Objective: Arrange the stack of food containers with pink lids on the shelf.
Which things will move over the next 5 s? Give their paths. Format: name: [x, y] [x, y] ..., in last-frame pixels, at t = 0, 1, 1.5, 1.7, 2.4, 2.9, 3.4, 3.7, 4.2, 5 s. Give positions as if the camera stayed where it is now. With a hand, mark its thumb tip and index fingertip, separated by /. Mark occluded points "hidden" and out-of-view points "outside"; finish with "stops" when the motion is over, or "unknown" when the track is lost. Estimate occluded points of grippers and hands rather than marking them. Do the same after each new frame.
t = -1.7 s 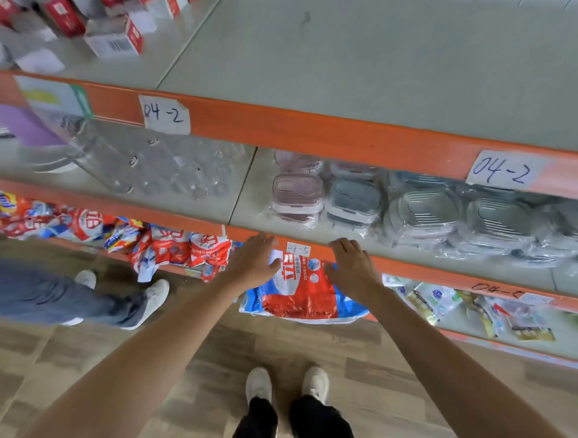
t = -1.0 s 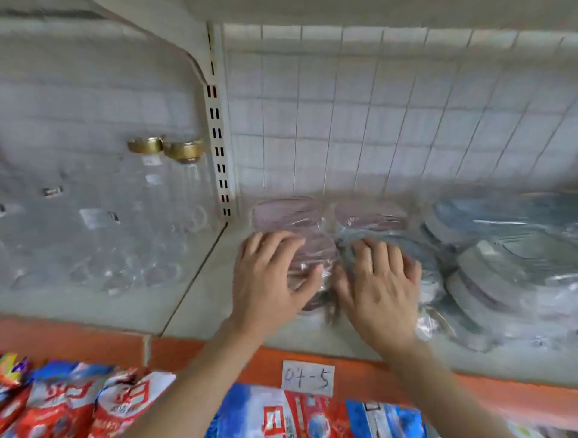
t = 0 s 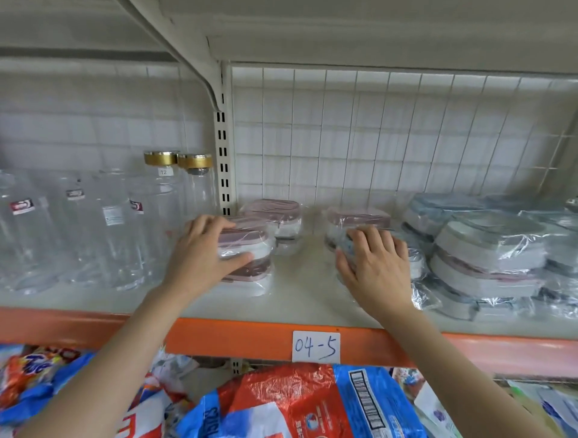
pink-lidded food container: [244, 239] [246, 243] [247, 243] [246, 244] [249, 249] [243, 246] [252, 228] [259, 160] [270, 177] [268, 178]
pink-lidded food container: [244, 277] [250, 285] [249, 285] [249, 284] [248, 286] [246, 286] [258, 278] [259, 281] [258, 279] [252, 279]
pink-lidded food container: [274, 216] [268, 216] [269, 218] [266, 218] [257, 219] [257, 219] [257, 219] [257, 219] [257, 219] [271, 225]
pink-lidded food container: [356, 220] [356, 220] [356, 220] [356, 220] [334, 223] [252, 199] [226, 191] [226, 191] [226, 191] [268, 201]
blue-lidded food container: [388, 255] [343, 253] stops
blue-lidded food container: [411, 293] [348, 285] stops
left hand: [255, 255]/[236, 224] [264, 260]/[235, 232] [265, 259]/[235, 233] [264, 262]/[236, 235] [250, 264]/[243, 240] [243, 269]/[244, 231] [250, 277]/[211, 220] [255, 283]/[248, 252] [253, 266]/[247, 255] [248, 209]/[239, 200]
right hand: [342, 249]/[354, 243] [269, 226]/[278, 200] [271, 221]/[277, 203] [275, 223]/[278, 198] [331, 231]/[338, 206] [256, 204]/[261, 184] [254, 240]/[252, 204] [254, 175]/[265, 145] [274, 182]/[281, 155] [287, 176]/[294, 162]

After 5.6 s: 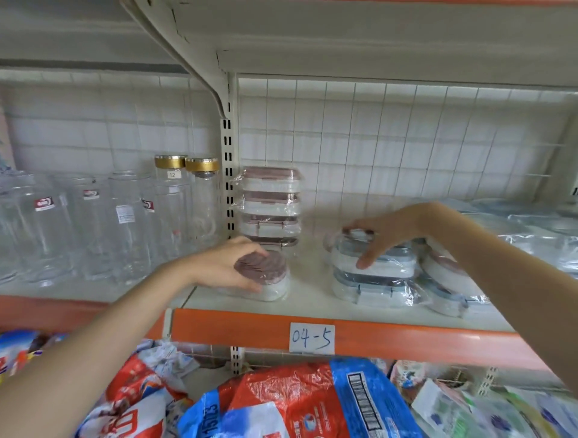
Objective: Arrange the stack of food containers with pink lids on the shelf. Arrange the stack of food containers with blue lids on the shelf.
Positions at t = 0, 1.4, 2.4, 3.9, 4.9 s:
pink-lidded food container: [332, 244] [352, 209] [254, 246] [247, 245] [247, 245]
blue-lidded food container: [375, 255] [342, 256] [346, 233] [346, 233] [340, 220]
blue-lidded food container: [374, 289] [338, 287] [344, 257] [344, 257] [349, 241]
green-lidded food container: [479, 237] [479, 237] [479, 237] [448, 236] [360, 285]
blue-lidded food container: [436, 211] [436, 211] [436, 211] [519, 225] [403, 207]
left hand: [264, 287]/[272, 253] [332, 285]/[340, 234] [255, 236]/[255, 219] [438, 244]/[422, 207] [343, 243]/[335, 222]
right hand: [353, 268]/[340, 231] [333, 216]/[345, 194] [299, 236]/[296, 202] [475, 195]/[455, 188] [413, 180]/[415, 170]

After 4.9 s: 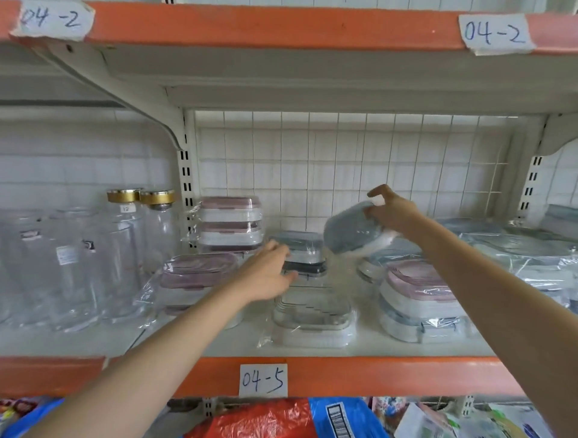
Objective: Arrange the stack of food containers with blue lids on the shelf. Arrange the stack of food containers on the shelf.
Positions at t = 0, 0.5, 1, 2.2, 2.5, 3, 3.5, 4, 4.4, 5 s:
blue-lidded food container: [298, 247] [314, 250] [313, 254] [303, 257] stops
blue-lidded food container: [303, 270] [316, 274] [314, 278] [304, 276] stops
green-lidded food container: [312, 318] [312, 318] [312, 318] [312, 318] [312, 318] [312, 318] [312, 318] [312, 318] [312, 318] [298, 313]
pink-lidded food container: [423, 288] [423, 288] [423, 288] [423, 288] [431, 287] [336, 246] [199, 256] [207, 250] [207, 247] [201, 250]
blue-lidded food container: [423, 324] [423, 324] [423, 324] [423, 324] [423, 324] [423, 324] [423, 324] [423, 324] [423, 324] [408, 315]
blue-lidded food container: [359, 230] [380, 233] [379, 236] [304, 234] stops
blue-lidded food container: [384, 263] [384, 263] [384, 263] [383, 251] [379, 248] [366, 202] [305, 213] stops
left hand: [300, 271]/[294, 249] [316, 271]/[307, 235] [312, 271]/[305, 236] [372, 268]/[360, 263] [436, 302]/[420, 274] [327, 259]/[314, 221] [178, 260]/[198, 231] [221, 273]/[221, 224] [232, 272]/[221, 221] [320, 329]/[326, 284]
right hand: [367, 204]/[370, 194] [371, 247]/[378, 213] [369, 246]/[384, 223] [367, 252]/[383, 246] [381, 257]/[385, 244] [348, 204]/[370, 184] [290, 209]/[296, 193] [294, 223]/[299, 194] [307, 224]/[303, 187] [398, 313]/[418, 318]

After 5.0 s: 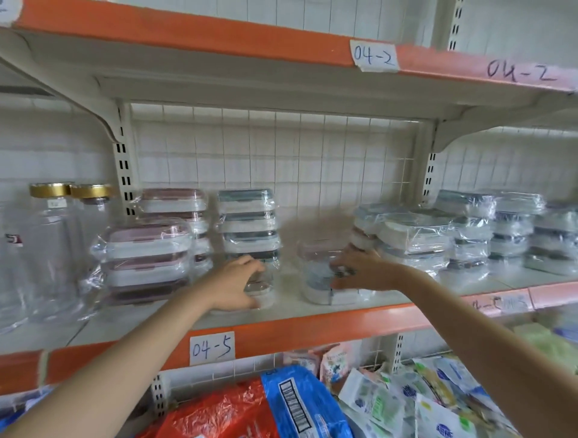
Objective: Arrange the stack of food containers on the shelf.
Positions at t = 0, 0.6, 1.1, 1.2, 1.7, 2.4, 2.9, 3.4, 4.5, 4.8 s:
green-lidded food container: [244, 291] [232, 287] stops
blue-lidded food container: [336, 282] [326, 281] [321, 280] [320, 281] [323, 289] [309, 282] [306, 281] [284, 276] [335, 267] [338, 261]
pink-lidded food container: [321, 253] [324, 249] [323, 242] [322, 236] [280, 260] [158, 211] [143, 213] [149, 212] stops
left hand: [264, 303]/[269, 264] [314, 291]/[309, 266] [308, 284]/[304, 266] [293, 254]/[295, 250] [282, 284]/[266, 236] [155, 223]/[150, 190] [201, 227]/[208, 204] [287, 289]/[281, 263] [296, 275]/[291, 267] [306, 270]/[294, 269]
right hand: [328, 281]/[343, 283] [310, 247]/[323, 230] [306, 250]/[325, 234] [305, 236]/[324, 222] [309, 284]/[306, 255] [293, 283]/[301, 265] [291, 284]/[295, 262] [293, 281]/[296, 260] [312, 267]/[307, 259] [314, 268]/[312, 251]

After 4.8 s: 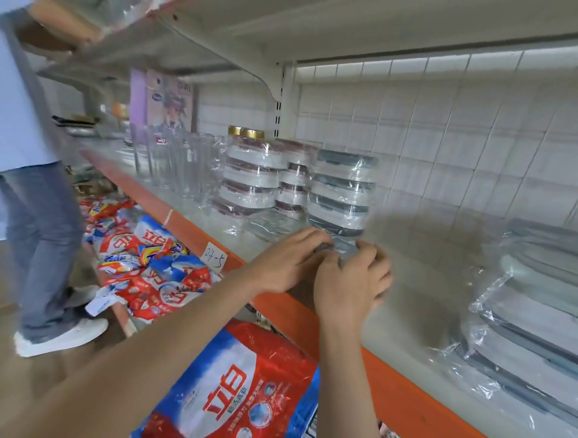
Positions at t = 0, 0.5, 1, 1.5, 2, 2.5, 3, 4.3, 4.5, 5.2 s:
blue-lidded food container: [339, 249] [330, 255] [328, 271] [298, 256] [306, 253] [306, 253] [306, 253] [306, 253] [306, 253] [366, 249]
green-lidded food container: [542, 298] [542, 298] [542, 298] outside [306, 214] [289, 216] stops
blue-lidded food container: [528, 348] [528, 348] [528, 348] [528, 348] [528, 348] [528, 348] [560, 316] [386, 254] [377, 250] [379, 229]
blue-lidded food container: [542, 240] [542, 240] [542, 240] [542, 240] [542, 240] [526, 265] [571, 250] [397, 217] [393, 218] [406, 210]
left hand: [326, 251]/[328, 248] [326, 253]/[335, 249] [337, 249]/[329, 253] [334, 277]/[345, 261] [249, 179]/[251, 176] [376, 240]/[382, 226] [555, 371]/[576, 266] [332, 217]/[329, 179] [349, 241]/[344, 208] [358, 215]/[374, 194]
right hand: [337, 255]/[359, 239] [341, 272]/[359, 249] [373, 254]/[382, 230] [518, 312]/[540, 238] [275, 214]/[311, 195] [467, 235]/[455, 226] outside [384, 228]/[404, 194] [382, 230]/[402, 197] [407, 262]/[437, 203]

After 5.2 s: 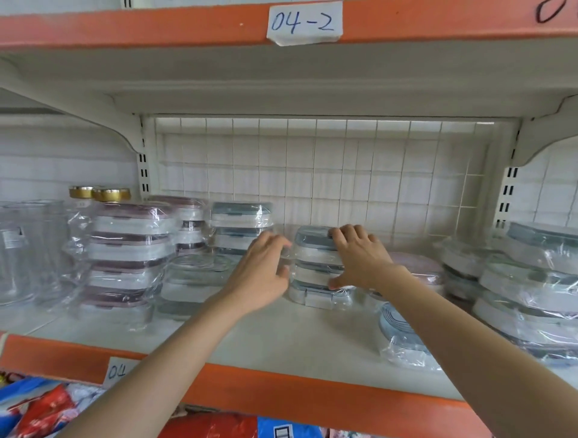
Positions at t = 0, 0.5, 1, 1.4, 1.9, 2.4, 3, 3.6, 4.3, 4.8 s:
green-lidded food container: [185, 309] [185, 309] [185, 309] [212, 318] [207, 307] [274, 251] [330, 291] stops
green-lidded food container: [197, 277] [207, 279] [298, 307] [292, 313] [300, 317] [319, 327] stops
blue-lidded food container: [318, 272] [331, 271] [331, 271] [331, 271] [331, 271] [331, 271] [331, 271] [331, 271] [331, 271] hidden
pink-lidded food container: [417, 271] [417, 271] [412, 281] [411, 281] [407, 277] [400, 275] [401, 250] [273, 245] [278, 243] [204, 301]
pink-lidded food container: hidden [417, 312] [417, 312] [417, 312] [417, 312] [417, 312] [417, 312] [417, 312] [418, 251] [183, 271]
left hand: [286, 261]/[292, 238] [231, 333]/[240, 249] [312, 327]/[310, 279] [265, 317]/[250, 262] [213, 315]/[211, 284] [257, 251]/[260, 252] [321, 279]/[317, 269] [251, 226]/[243, 223] [257, 233]/[239, 223] [191, 295]/[181, 274]
right hand: [326, 284]/[330, 231] [340, 262]/[362, 205] [404, 292]/[401, 259] [359, 282]/[358, 248] [303, 332]/[301, 298] [388, 285]/[392, 251] [395, 254]/[403, 223] [372, 253]/[373, 239] [373, 243]/[400, 229] [229, 247]/[254, 218]

